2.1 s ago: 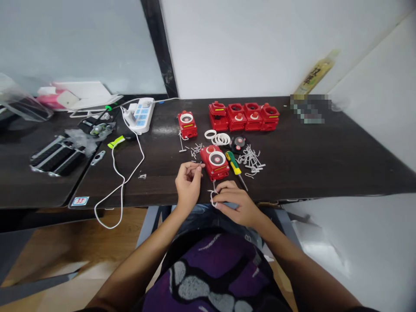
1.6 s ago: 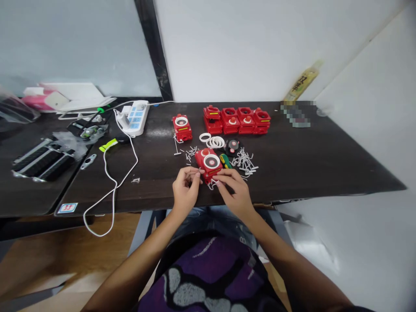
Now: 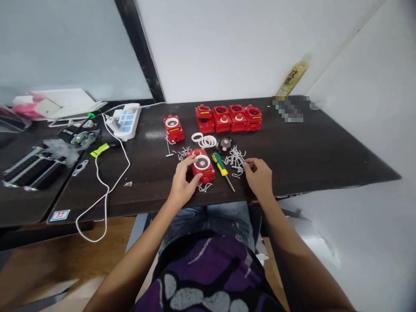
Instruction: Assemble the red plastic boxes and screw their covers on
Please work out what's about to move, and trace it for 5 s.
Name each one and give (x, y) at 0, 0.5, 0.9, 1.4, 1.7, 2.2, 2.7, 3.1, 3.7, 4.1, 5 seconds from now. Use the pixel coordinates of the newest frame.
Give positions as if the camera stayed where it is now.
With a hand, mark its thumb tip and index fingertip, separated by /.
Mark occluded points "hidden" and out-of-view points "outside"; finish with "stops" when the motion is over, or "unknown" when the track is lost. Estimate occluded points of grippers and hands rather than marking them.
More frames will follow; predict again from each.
red plastic box with white ring: (202, 166) (201, 170) (201, 170) (201, 170) (202, 168) (204, 169) (203, 167) (200, 171) (194, 172) stops
green and yellow screwdriver: (222, 168) (222, 168) (222, 168) (216, 158) (228, 164) (228, 192) stops
short white string: (205, 187) (205, 187) (201, 192) stops
left hand: (200, 174)/(197, 161) (184, 174)/(186, 168) (195, 189)/(191, 192) (191, 192)/(193, 192) (193, 181)/(202, 167) (203, 181)/(203, 171) (205, 180)/(202, 170) (204, 176)/(197, 172) (199, 177)/(191, 175) (200, 178)/(190, 174) (175, 168)/(177, 165)
right hand: (245, 163)/(244, 163) (250, 162)/(247, 162) (247, 164)/(242, 164) (215, 161)/(216, 155) (231, 154)/(233, 145) (235, 191)/(241, 186) (239, 196)/(245, 193) (239, 196)/(246, 195) stops

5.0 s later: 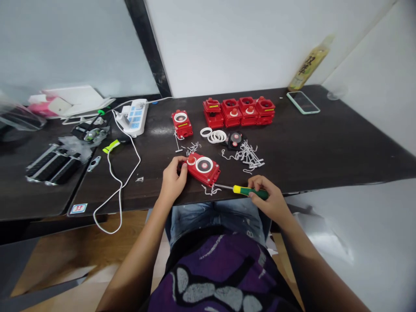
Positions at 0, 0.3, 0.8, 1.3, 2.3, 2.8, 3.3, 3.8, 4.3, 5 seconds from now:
red plastic box with white ring: (202, 169) (202, 169) (198, 170) (194, 174) (194, 175) (193, 174) (192, 172) stops
green and yellow screwdriver: (244, 191) (244, 189) (243, 187) (240, 182) (240, 185) (239, 185) (237, 184) stops
left hand: (185, 164)/(188, 161) (185, 164)/(187, 162) (182, 170)/(183, 161) (189, 183)/(182, 169) (195, 188)/(186, 162) stops
right hand: (250, 194)/(259, 193) (251, 192)/(259, 192) (248, 191)/(242, 184) (242, 180)/(244, 181) (247, 188)/(240, 184) (242, 188)/(239, 185) (241, 185)/(235, 183) (240, 187)/(237, 179) stops

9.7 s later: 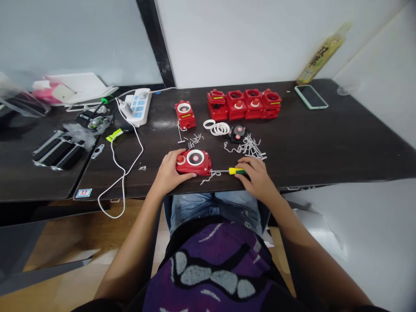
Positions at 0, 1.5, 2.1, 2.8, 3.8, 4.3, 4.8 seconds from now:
red plastic box with white ring: (194, 162) (197, 164) (213, 168) (219, 170) stops
green and yellow screwdriver: (237, 172) (271, 156) (273, 157) (269, 158) (276, 156) stops
curly white string: (231, 149) (231, 149) (231, 149) (237, 149) (234, 149) (235, 154) (241, 154)
left hand: (194, 174)/(186, 150) (196, 175)/(190, 153) (211, 175)/(206, 156) (250, 142)/(250, 140) (243, 141)/(245, 141) (232, 158)/(232, 154) (240, 149)/(245, 152)
right hand: (237, 173)/(235, 169) (266, 156)/(266, 152) (270, 158)/(270, 153) (267, 159)/(266, 153) (272, 157)/(273, 152) stops

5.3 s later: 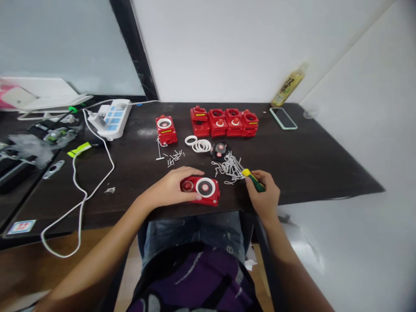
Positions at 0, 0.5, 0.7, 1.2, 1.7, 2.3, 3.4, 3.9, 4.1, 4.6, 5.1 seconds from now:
red plastic box with white ring: (201, 190) (191, 191) stops
green and yellow screwdriver: (251, 177) (242, 177) (230, 171) (224, 171) (213, 171) (207, 173) (207, 165) (207, 164) (209, 164) (205, 156) (210, 161)
left hand: (202, 195)/(206, 175) (187, 202)/(191, 177) stops
right hand: (249, 178)/(253, 173) (242, 174)/(251, 165) (224, 169)/(232, 157) (217, 171)/(224, 158) (206, 174)/(206, 159) (210, 151)/(207, 167) (212, 158)/(212, 156) (214, 154)/(206, 158) (216, 159)/(209, 150) (198, 164)/(204, 153) (210, 165)/(211, 155)

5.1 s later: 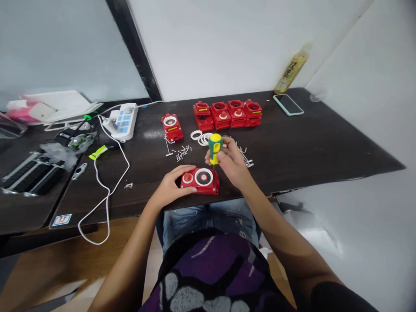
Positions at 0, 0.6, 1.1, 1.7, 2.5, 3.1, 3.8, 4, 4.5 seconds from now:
green and yellow screwdriver: (214, 151) (217, 149) (221, 146) (223, 148) (227, 145) (234, 143) (219, 150) (221, 150) (230, 149)
left hand: (198, 189)/(197, 169) (198, 189)/(196, 169) (198, 189)/(196, 169) (198, 189)/(196, 169) (198, 189)/(196, 169) (194, 186)/(194, 166) (189, 161)/(189, 160) (182, 154)/(183, 154) (177, 157)/(179, 156)
right hand: (215, 154)/(216, 146) (215, 155)/(212, 147) (215, 156)/(214, 147) (213, 158)/(217, 149) (223, 152)/(222, 139) (229, 146)/(235, 136) (213, 153)/(218, 145) (216, 151)/(220, 146) (224, 156)/(229, 145)

